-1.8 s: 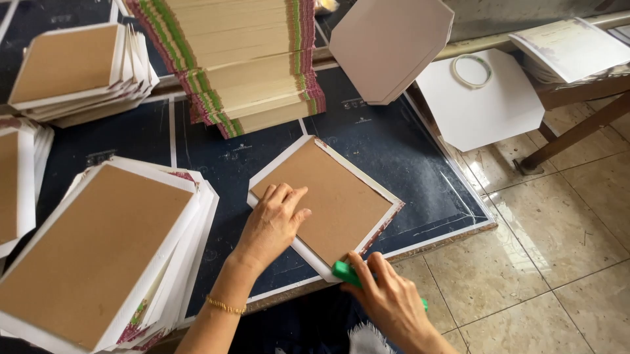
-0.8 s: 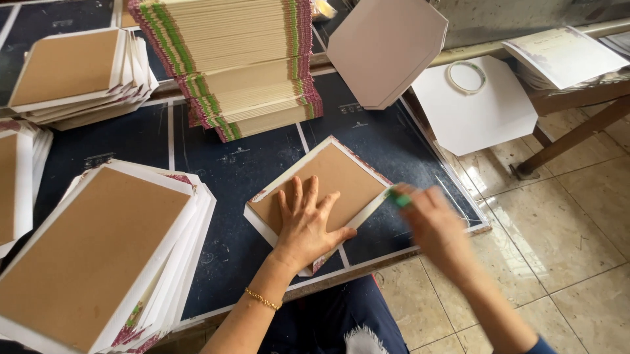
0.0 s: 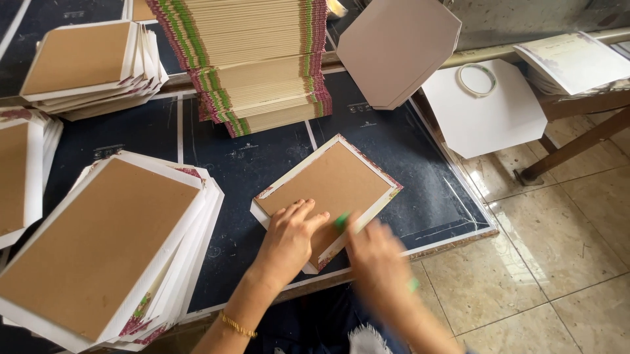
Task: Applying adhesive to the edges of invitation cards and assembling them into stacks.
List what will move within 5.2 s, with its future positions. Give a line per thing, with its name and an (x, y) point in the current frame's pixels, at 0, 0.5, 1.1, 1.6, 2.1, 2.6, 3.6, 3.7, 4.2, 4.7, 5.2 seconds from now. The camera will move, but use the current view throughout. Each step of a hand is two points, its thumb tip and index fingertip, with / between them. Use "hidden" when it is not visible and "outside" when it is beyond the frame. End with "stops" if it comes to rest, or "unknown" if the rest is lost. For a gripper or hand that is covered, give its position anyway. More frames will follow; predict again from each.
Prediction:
green plastic folding tool: (364, 244) (391, 294) (409, 243) (411, 239) (413, 218) (388, 214) (340, 205) (392, 194) (422, 201) (438, 191) (316, 193)
floral invitation card with brown backing: (327, 202) (351, 220) (340, 215) (331, 194) (326, 196) (334, 216) (350, 246) (355, 247) (356, 247) (333, 229) (343, 229)
left hand: (298, 229)/(327, 216) (321, 238)/(318, 212) (371, 285)/(357, 259) (380, 232)/(363, 192) (352, 243)/(352, 214) (388, 284)/(379, 231) (309, 295)/(294, 235) (310, 295)/(294, 237) (357, 255)/(338, 192) (333, 299)/(329, 317) (300, 242)/(280, 212)
right hand: (367, 248)/(352, 212) (375, 305)/(382, 260) (396, 255)/(402, 243) (395, 238)/(385, 221) (402, 215)/(402, 199) (339, 348)/(330, 334) (333, 199)/(318, 190) (375, 191)/(369, 177) (406, 203)/(408, 193) (433, 195)/(432, 179) (299, 196)/(283, 180)

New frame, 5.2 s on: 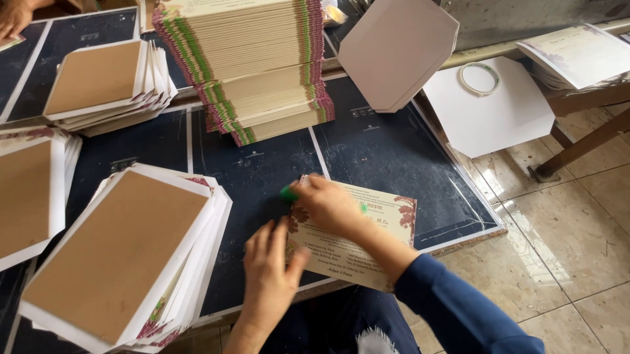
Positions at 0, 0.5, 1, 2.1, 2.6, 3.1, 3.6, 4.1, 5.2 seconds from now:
green plastic folding tool: (320, 200) (447, 273) (424, 240) (443, 211) (405, 210) (376, 256) (335, 303) (401, 293) (407, 223)
floral invitation card with brown backing: (349, 234) (362, 238) (290, 49) (226, 0) hidden hidden hidden hidden hidden
floral invitation card with brown backing: (115, 256) (115, 256) (115, 256) (312, 233) (312, 219) (310, 219) (311, 218) (338, 229) (314, 203)
left hand: (305, 249)/(285, 220) (320, 263)/(293, 232) (195, 98)/(192, 61) (363, 224)/(369, 226) (345, 261)/(344, 223) (321, 285)/(315, 246) (293, 255)/(308, 240) (353, 300)/(322, 251) (347, 264)/(339, 220)
right hand: (303, 203)/(287, 188) (440, 278)/(452, 297) (405, 255)/(405, 245) (427, 203)/(428, 186) (388, 207)/(384, 187) (376, 259)/(353, 222) (322, 300)/(310, 267) (392, 281)/(386, 269) (400, 216)/(387, 198)

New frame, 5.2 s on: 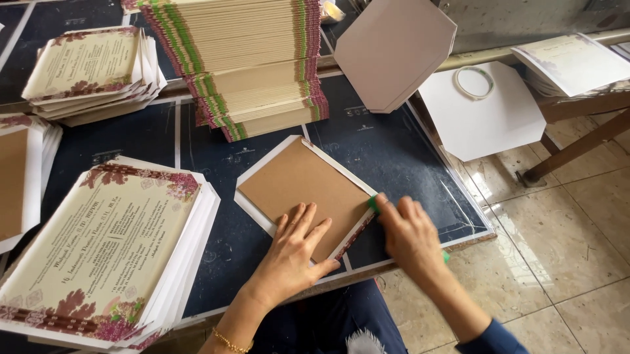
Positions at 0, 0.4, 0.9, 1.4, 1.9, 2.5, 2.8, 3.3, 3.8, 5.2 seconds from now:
green plastic folding tool: (399, 224) (387, 234) (382, 295) (415, 248) (401, 250) (397, 235) (394, 238) (326, 280) (415, 289) (402, 233)
floral invitation card with brown backing: (305, 202) (307, 205) (329, 224) (332, 239) (325, 214) (325, 215) (324, 215) (329, 216) (350, 230) (334, 205)
left hand: (337, 265)/(331, 220) (315, 242)/(329, 223) (295, 221)/(281, 196) (360, 304)/(343, 273) (366, 244)/(350, 199) (325, 278)/(324, 236) (322, 271)/(322, 236) (283, 201)/(293, 182) (346, 277)/(349, 269) (317, 229)/(348, 214)
right hand: (392, 217)/(380, 198) (392, 235)/(376, 205) (380, 284)/(371, 273) (407, 273)/(407, 253) (386, 247)/(375, 226) (402, 236)/(389, 207) (398, 236)/(380, 209) (328, 293)/(320, 264) (423, 277)/(404, 265) (424, 248)/(406, 217)

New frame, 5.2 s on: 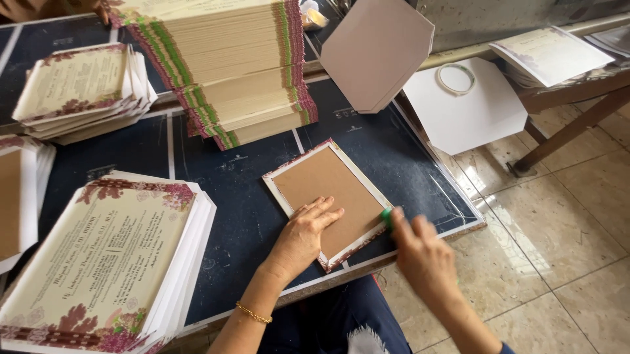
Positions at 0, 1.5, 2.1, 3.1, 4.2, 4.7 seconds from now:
green plastic folding tool: (396, 226) hidden (326, 179) (399, 184) (392, 193) (335, 166)
floral invitation card with brown backing: (329, 204) (311, 196) (313, 238) (316, 239) (262, 156) (259, 158)
floral invitation card with brown backing: (93, 265) (93, 265) (93, 265) (93, 265) (96, 261) (62, 264)
left hand: (313, 227)/(343, 211) (268, 220)/(256, 202) (294, 234)/(281, 206) (277, 211)/(275, 221) (172, 255)/(161, 238) (188, 253)/(165, 220)
right hand: (418, 239)/(398, 210) (345, 346)/(331, 337) (319, 176)/(301, 163) (383, 183)/(385, 169) (377, 190)/(384, 182) (308, 169)/(307, 158)

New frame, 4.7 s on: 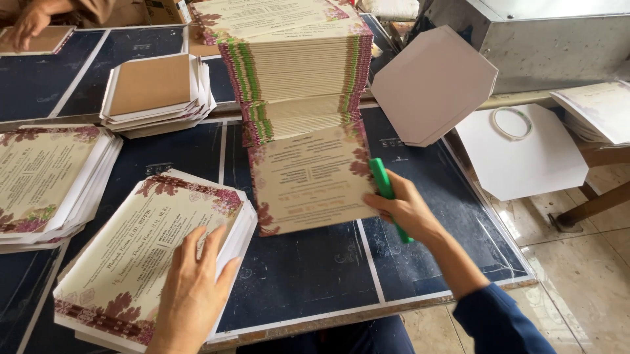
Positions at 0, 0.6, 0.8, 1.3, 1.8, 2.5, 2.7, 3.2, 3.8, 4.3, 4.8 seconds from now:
green plastic folding tool: (390, 199) (477, 232) (465, 224) (470, 226) (323, 303) outside outside (446, 291) (407, 287) (359, 316) (433, 328)
floral invitation card with brown backing: (313, 179) (367, 145) (324, 17) (290, 31) (290, 31) hidden hidden hidden hidden hidden hidden
floral invitation card with brown backing: (148, 258) (148, 258) (148, 258) (160, 257) (199, 250) (384, 274) (391, 268) (379, 245) (369, 235) (364, 236) (384, 260)
left hand: (236, 263)/(221, 227) (326, 153)/(327, 150) outside/(291, 2) (212, 266)/(209, 242) (215, 258)/(213, 258) (421, 284)/(395, 266) (401, 308)/(401, 294) (402, 287)/(397, 251) (363, 295)/(363, 256) (325, 250)/(347, 241) outside/(382, 283)
right hand: (362, 197)/(361, 186) (450, 217)/(464, 217) (445, 217)/(461, 216) (447, 217)/(463, 217) (316, 302)/(291, 280) outside outside (457, 297)/(426, 260) (408, 291)/(389, 255) (362, 324)/(338, 287) (436, 323)/(428, 307)

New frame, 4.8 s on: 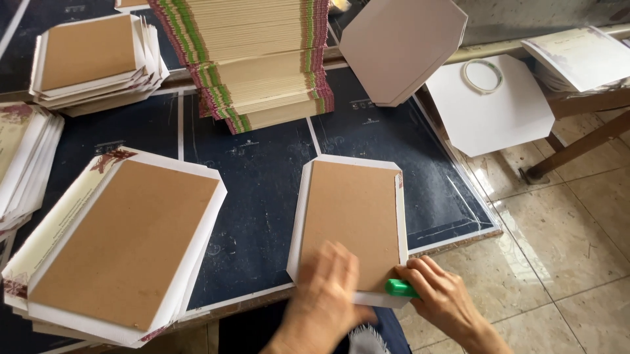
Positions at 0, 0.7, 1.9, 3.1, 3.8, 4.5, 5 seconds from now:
green plastic folding tool: (404, 289) (435, 204) (382, 260) (439, 248) (433, 230) (372, 271) (342, 290)
floral invitation card with brown backing: (349, 228) (344, 211) (325, 200) (358, 227) (349, 212) (344, 205) (340, 203)
left hand: (375, 322)/(351, 251) (393, 255)/(377, 210) (356, 251)/(357, 222) (362, 287)/(356, 263) (378, 249)/(363, 208) (339, 256)/(339, 223) (309, 206)/(332, 202)
right hand: (407, 284)/(399, 270) (420, 215)/(428, 192) (388, 269)/(371, 229) (426, 267)/(433, 254) (416, 224)/(408, 205) (364, 272)/(349, 238) (337, 293)/(319, 256)

